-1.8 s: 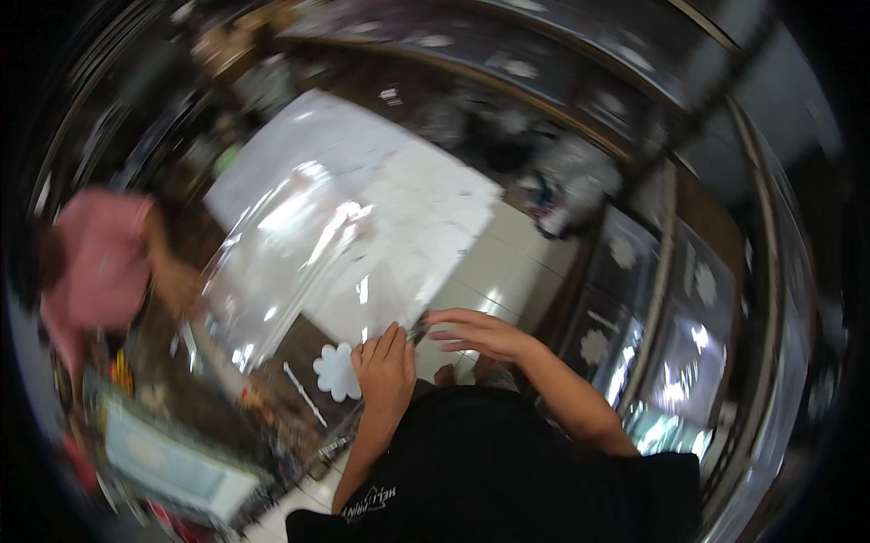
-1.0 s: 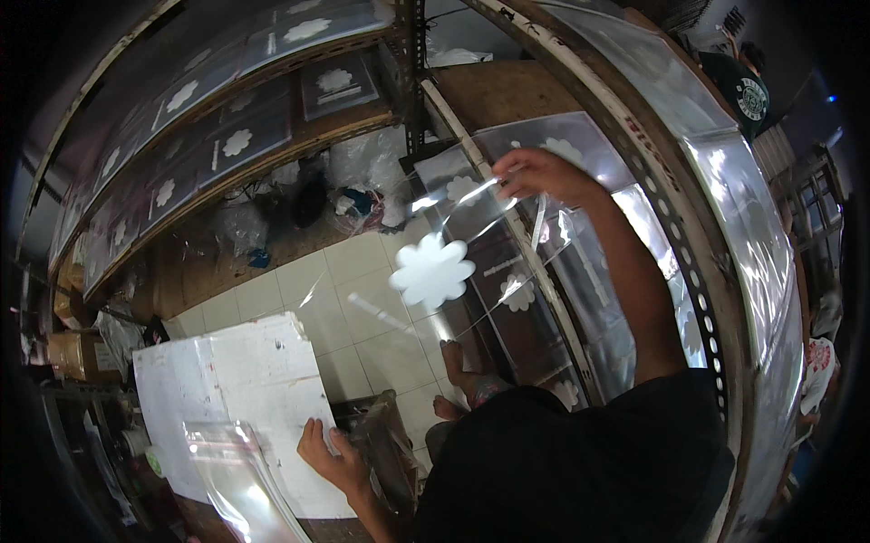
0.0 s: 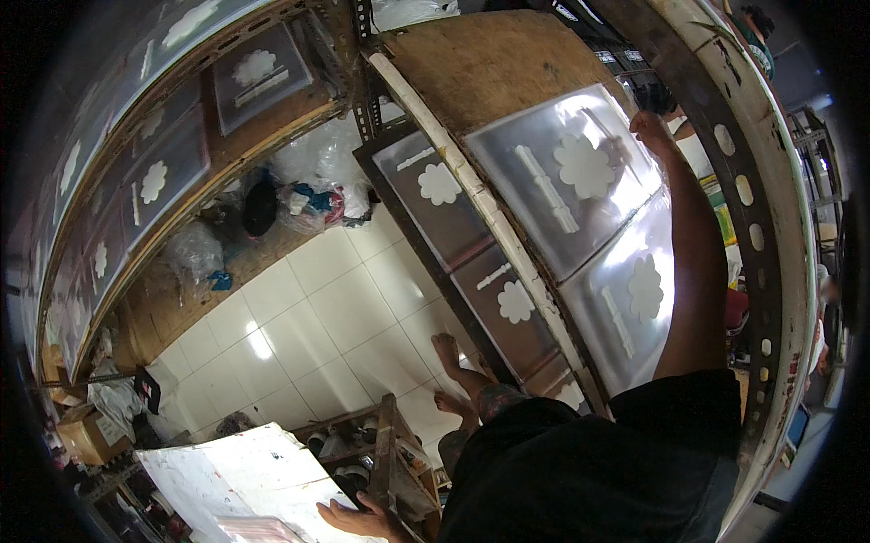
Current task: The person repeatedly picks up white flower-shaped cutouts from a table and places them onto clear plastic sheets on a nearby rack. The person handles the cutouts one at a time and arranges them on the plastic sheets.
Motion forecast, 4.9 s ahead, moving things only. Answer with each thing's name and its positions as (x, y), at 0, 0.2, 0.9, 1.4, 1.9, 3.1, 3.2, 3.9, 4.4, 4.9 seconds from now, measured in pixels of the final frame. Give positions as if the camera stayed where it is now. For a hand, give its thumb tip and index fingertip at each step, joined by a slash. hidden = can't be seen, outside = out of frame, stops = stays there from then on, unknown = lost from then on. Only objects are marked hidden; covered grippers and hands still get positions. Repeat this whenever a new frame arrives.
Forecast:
clear plastic sheet with white flower: hidden hidden hidden hidden hidden outside outside outside (401, 392) (373, 268)
left hand: (362, 491)/(329, 499) (360, 492)/(328, 500) (359, 493)/(326, 500) (357, 489)/(328, 489) outside outside outside (457, 524)/(438, 526) (360, 525)/(335, 524) (351, 509)/(322, 509)
right hand: (639, 125)/(635, 127) (636, 128)/(632, 131) (633, 123)/(627, 120) (493, 265)/(479, 262) (404, 392)/(408, 394) (432, 406)/(432, 406) (428, 415)/(428, 413) (390, 486)/(370, 488) (466, 290)/(433, 271) (426, 224)/(410, 200)

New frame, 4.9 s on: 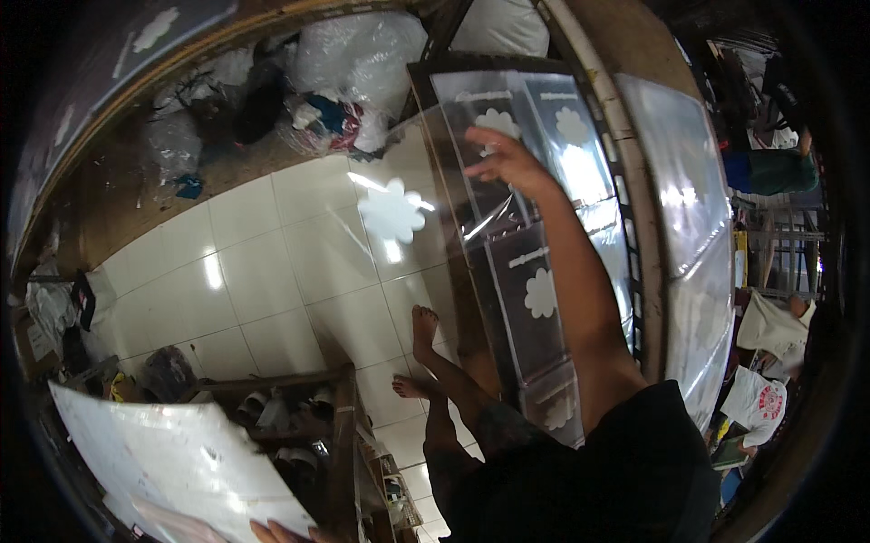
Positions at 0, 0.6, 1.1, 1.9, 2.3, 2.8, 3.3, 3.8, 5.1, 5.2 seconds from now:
clear plastic sheet with white flower: (415, 197) (566, 140) stops
clear plastic sheet with white flower: hidden hidden hidden hidden hidden hidden outside outside (512, 425) (509, 414)
left hand: (310, 527)/(268, 520) (290, 505)/(251, 493) (284, 492)/(244, 480) (285, 498)/(243, 486) (306, 525)/(265, 519) outside outside (230, 521)/(199, 523) (376, 541)/outside (348, 532)/(311, 533)
right hand: (485, 169)/(472, 134) (605, 192)/(616, 180) (607, 194)/(624, 185) (601, 196)/(617, 192) (478, 244)/(480, 227) (424, 403)/(423, 401) (421, 419)/(414, 409) (476, 407)/(471, 401) (588, 343)/(571, 322) (575, 330)/(557, 303)

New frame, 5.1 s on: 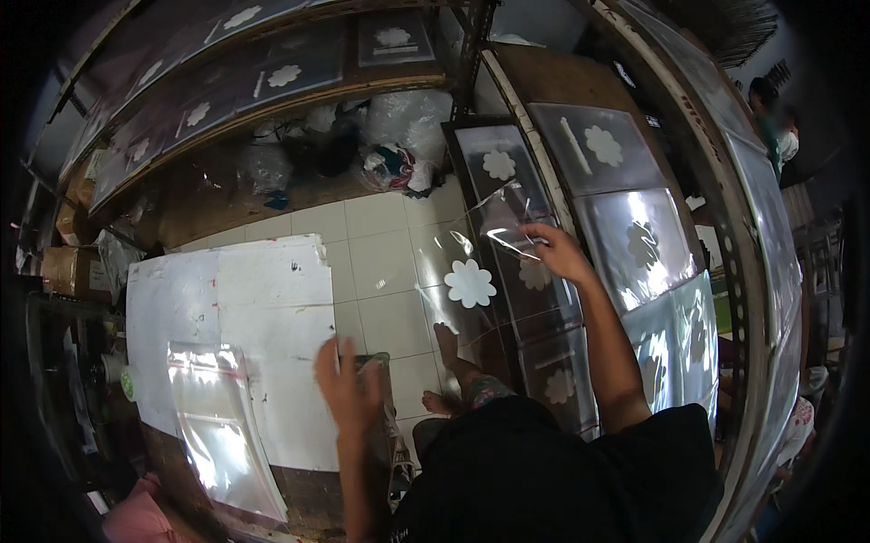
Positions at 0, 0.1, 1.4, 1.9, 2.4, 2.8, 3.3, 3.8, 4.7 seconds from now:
clear plastic sheet with white flower: (476, 269) (475, 267) (498, 180) (497, 180) (501, 172) stops
clear plastic sheet with white flower: hidden hidden hidden hidden hidden hidden hidden (245, 541) (307, 436)
left hand: (372, 365)/(349, 340) (354, 361)/(330, 335) (334, 346)/(296, 330) (333, 347)/(296, 332) (329, 345)/(296, 330) (333, 349)/(303, 328) (365, 466)/(337, 460) (355, 489)/(331, 481) (370, 412)/(362, 408)
right hand: (536, 251)/(522, 235) (527, 244)/(513, 226) (545, 217)/(538, 221) (544, 216)/(533, 223) (511, 233)/(526, 227) (461, 328)/(462, 311) (480, 364)/(474, 351) (464, 374)/(459, 363) (451, 380)/(445, 371)

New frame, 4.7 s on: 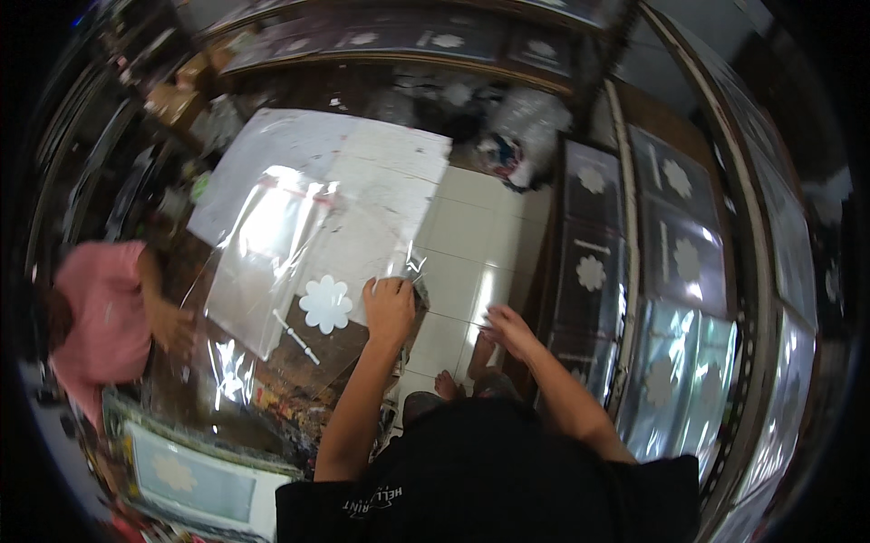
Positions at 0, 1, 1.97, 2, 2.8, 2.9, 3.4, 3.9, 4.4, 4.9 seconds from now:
clear plastic sheet with white flower: (347, 288) (541, 300) (631, 290) (631, 291) (637, 289) (637, 290) (638, 291) (631, 275) (631, 275) hidden
left hand: (416, 292)/(411, 285) (394, 316)/(391, 289) (372, 330)/(345, 297) (373, 329)/(347, 296) (365, 332)/(340, 299) (364, 331)/(340, 298) (371, 325)/(349, 292) (388, 320)/(363, 290) (406, 318)/(392, 293) (404, 353)/(395, 335)
right hand: (492, 314)/(487, 310) (571, 311)/(575, 288) (647, 352)/(658, 350) (648, 352)/(659, 350) (650, 348)/(663, 348) (649, 349)/(664, 348) (653, 354)/(665, 354) (624, 341)/(631, 335) (481, 332)/(479, 326) (504, 342)/(503, 337)

